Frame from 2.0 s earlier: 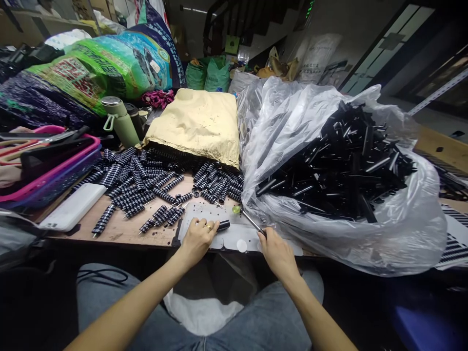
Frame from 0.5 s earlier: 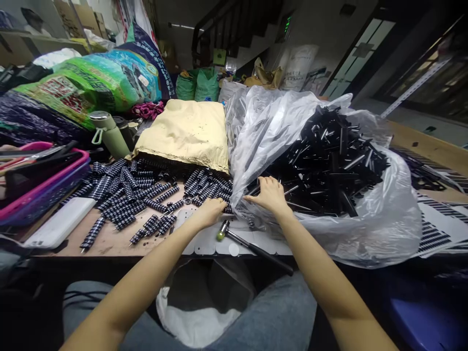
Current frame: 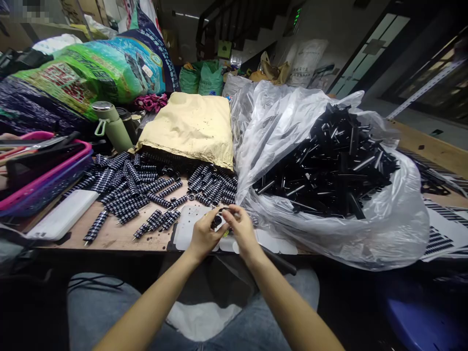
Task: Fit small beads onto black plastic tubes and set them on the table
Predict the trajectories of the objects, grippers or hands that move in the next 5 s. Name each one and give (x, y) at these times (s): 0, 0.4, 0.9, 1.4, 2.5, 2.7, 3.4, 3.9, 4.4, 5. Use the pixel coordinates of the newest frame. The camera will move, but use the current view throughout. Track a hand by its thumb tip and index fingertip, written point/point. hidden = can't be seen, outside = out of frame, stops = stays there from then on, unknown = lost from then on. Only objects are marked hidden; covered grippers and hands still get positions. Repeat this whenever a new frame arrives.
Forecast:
small mallet with yellow-green tip: (260, 249) (260, 249) (260, 249) (260, 249) (231, 234) (235, 229) (216, 248) (253, 235) (256, 239) (256, 239)
beaded black roller strip: (216, 222) (203, 218) (201, 231) (205, 238) (212, 224) (213, 229) (213, 266) (212, 301) hidden hidden
black plastic tube: (224, 211) (212, 230) (213, 235) (210, 237) (212, 220) (214, 226) (214, 265) (213, 304) hidden hidden
left hand: (224, 221)/(222, 213) (218, 217)/(212, 222) (207, 208)/(214, 207) (211, 209)/(215, 218) (208, 227)/(208, 214) (207, 232)/(215, 222) (220, 242)/(221, 225) (209, 208)/(207, 205) (221, 187)/(224, 186) (227, 218)/(225, 215)
right hand: (226, 212)/(229, 207) (209, 244)/(214, 200) (205, 266)/(216, 206) (204, 262)/(208, 212) (221, 223)/(226, 233) (230, 223)/(235, 234) (203, 242)/(208, 241) (242, 227)/(248, 234) (261, 192)/(277, 176) (238, 202)/(234, 207)

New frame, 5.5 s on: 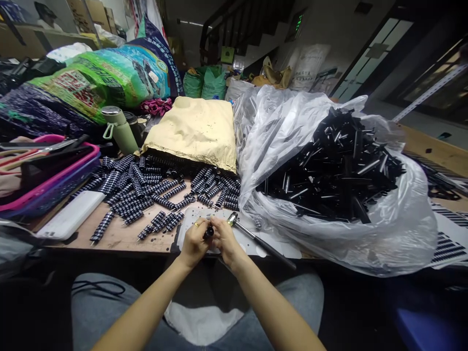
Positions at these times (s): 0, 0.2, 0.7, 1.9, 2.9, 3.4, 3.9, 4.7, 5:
small mallet with yellow-green tip: (259, 241) (259, 241) (259, 241) (259, 241) (245, 246) (214, 247) (251, 239) (258, 246) (258, 246)
beaded black roller strip: (207, 235) (210, 236) (197, 227) (208, 243) (214, 231) hidden hidden hidden hidden
black plastic tube: (211, 230) (226, 236) (229, 252) (213, 241) (217, 228) hidden hidden hidden hidden
beaded black roller strip: hidden hidden hidden hidden hidden hidden hidden (215, 212) (205, 236)
black plastic tube: hidden hidden hidden hidden hidden hidden hidden (250, 212) (215, 232)
left hand: (212, 229)/(215, 226) (204, 238)/(206, 225) (197, 213)/(201, 215) (213, 219)/(217, 223) (204, 237)/(216, 229) (216, 237)/(219, 221) (202, 186)/(200, 186) (228, 214)/(225, 213) (221, 216)/(221, 225)
right hand: (213, 216)/(212, 220) (214, 244)/(228, 220) (223, 264)/(233, 232) (206, 268)/(214, 217) (246, 246)/(249, 260) (218, 248)/(220, 259) (245, 237)/(251, 243) (257, 218)/(257, 225) (213, 255)/(217, 220)

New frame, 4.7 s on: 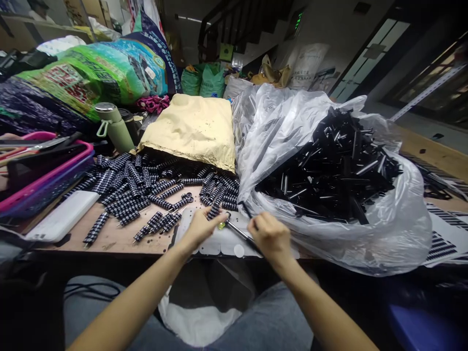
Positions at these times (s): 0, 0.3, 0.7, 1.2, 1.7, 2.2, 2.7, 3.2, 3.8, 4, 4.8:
small mallet with yellow-green tip: (252, 242) (252, 242) (252, 242) (252, 242) (252, 242) (252, 238) (245, 239) (227, 244) (252, 246) stops
beaded black roller strip: (213, 214) (202, 239) (206, 241) (205, 239) (206, 244) (209, 231) (213, 231) hidden hidden hidden hidden
black plastic tube: (248, 213) (213, 234) (217, 238) (214, 245) (211, 241) (212, 226) (215, 228) hidden hidden hidden hidden
left hand: (226, 215)/(223, 214) (219, 217)/(219, 226) (217, 224)/(222, 229) (209, 219)/(216, 215) (212, 224)/(217, 222) (204, 239)/(213, 228) (211, 242)/(215, 226) (214, 242)/(219, 227) (182, 189)/(180, 185) (183, 189)/(182, 185) (217, 237)/(207, 243)
right hand: (255, 219)/(255, 226) (210, 258)/(215, 222) (207, 263)/(217, 212) (204, 280)/(215, 217) (204, 264)/(211, 218) (251, 237)/(254, 242) (245, 243)/(246, 255) (228, 246)/(231, 257) (265, 208)/(265, 210) (278, 184)/(281, 187) (206, 268)/(209, 217)

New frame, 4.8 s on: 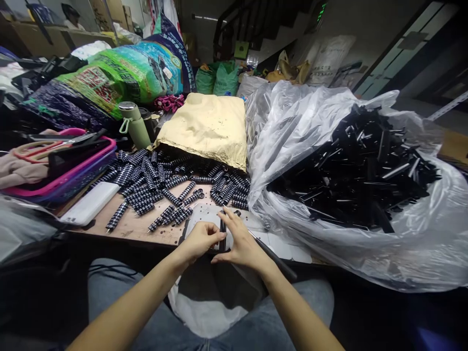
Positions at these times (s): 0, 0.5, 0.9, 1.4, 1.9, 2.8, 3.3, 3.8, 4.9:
small mallet with yellow-green tip: (263, 247) (263, 247) (263, 247) (263, 247) (263, 247) (263, 247) (270, 231) (258, 245) (257, 240)
beaded black roller strip: hidden hidden (173, 179) (197, 214) (203, 228) (217, 241) (226, 234) (230, 233) hidden
black plastic tube: (222, 235) (246, 252) (250, 242) (238, 249) (236, 255) (222, 238) (228, 231) (231, 230) hidden
left hand: (227, 232)/(218, 238) (179, 190)/(170, 190) (178, 182)/(176, 174) (200, 201)/(207, 200) (207, 208)/(216, 211) (225, 225)/(228, 223) (220, 238)/(231, 231) (226, 243)/(231, 229) (164, 195)/(165, 190)
right hand: (216, 262)/(220, 213) (239, 275)/(239, 234) (241, 256)/(251, 224) (225, 273)/(244, 227) (222, 279)/(242, 230) (212, 259)/(222, 216) (266, 229)/(269, 231) (256, 246)/(257, 264) (234, 216)/(236, 218)

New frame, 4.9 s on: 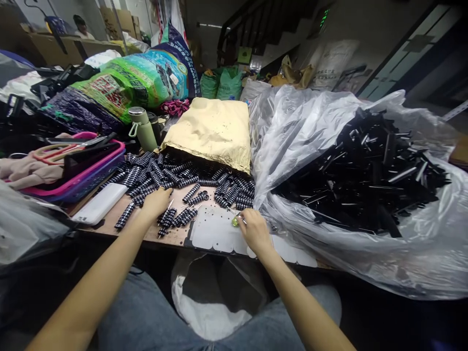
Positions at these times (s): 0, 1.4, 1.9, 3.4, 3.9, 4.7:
small mallet with yellow-green tip: (262, 243) (270, 249) (270, 249) (270, 249) (270, 249) (271, 238)
beaded black roller strip: hidden (222, 216) (211, 215) (219, 241) (217, 244) (225, 230)
black plastic tube: hidden (240, 221) (245, 227) (226, 240) (223, 242) (228, 227)
left hand: (170, 196)/(172, 191) (238, 220)/(233, 220) (218, 217)/(217, 216) (224, 220)/(229, 219) (227, 222)/(231, 224) (215, 234)/(226, 227)
right hand: (239, 218)/(241, 220) (241, 236)/(247, 222) (242, 230)/(241, 223) (217, 273)/(229, 216) (220, 265)/(229, 219) (266, 241)/(263, 247)

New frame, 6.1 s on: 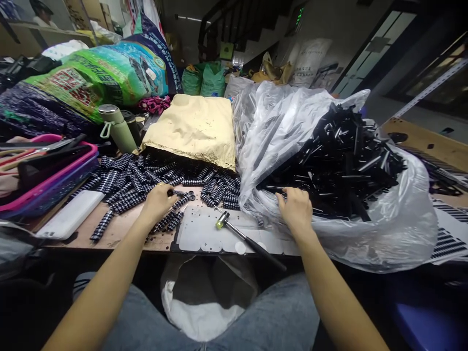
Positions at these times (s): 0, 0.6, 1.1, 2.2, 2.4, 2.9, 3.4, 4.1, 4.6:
small mallet with yellow-green tip: (250, 242) (250, 242) (250, 242) (250, 242) (250, 242) (250, 242) (250, 242) (240, 245) (218, 240)
beaded black roller strip: (174, 192) (212, 228) (204, 221) (201, 225) (201, 229) (207, 237) (212, 231) (216, 233) hidden
black plastic tube: (276, 190) (225, 242) (214, 223) (225, 245) (221, 245) (213, 235) (216, 229) (219, 231) hidden
left hand: (180, 194)/(176, 191) (229, 235)/(227, 236) (220, 223)/(214, 227) (202, 208)/(206, 210) (203, 209)/(210, 208) (213, 216)/(216, 216) (220, 230)/(219, 215) (214, 239)/(221, 226) (217, 238)/(224, 227)
right hand: (279, 194)/(279, 192) (242, 224)/(242, 222) (213, 240)/(223, 202) (218, 271)/(228, 222) (213, 273)/(226, 220) (206, 264)/(215, 212) (209, 246)/(217, 213) (249, 249)/(253, 262) (233, 241)/(237, 252)

